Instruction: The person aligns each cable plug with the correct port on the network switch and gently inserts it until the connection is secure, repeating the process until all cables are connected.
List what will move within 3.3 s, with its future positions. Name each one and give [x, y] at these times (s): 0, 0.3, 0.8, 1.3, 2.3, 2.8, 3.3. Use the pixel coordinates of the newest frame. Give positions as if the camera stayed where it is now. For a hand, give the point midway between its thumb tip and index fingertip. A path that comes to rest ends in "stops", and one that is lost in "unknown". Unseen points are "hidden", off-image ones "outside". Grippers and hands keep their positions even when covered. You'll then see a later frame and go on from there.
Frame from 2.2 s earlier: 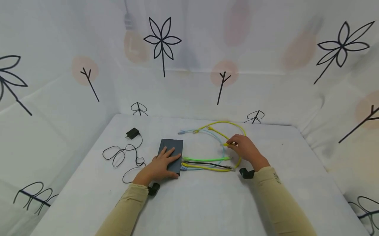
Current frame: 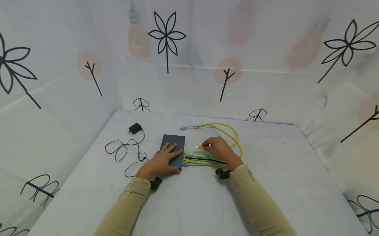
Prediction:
right hand: [207, 149] [204, 149] [201, 150] [197, 151] stops

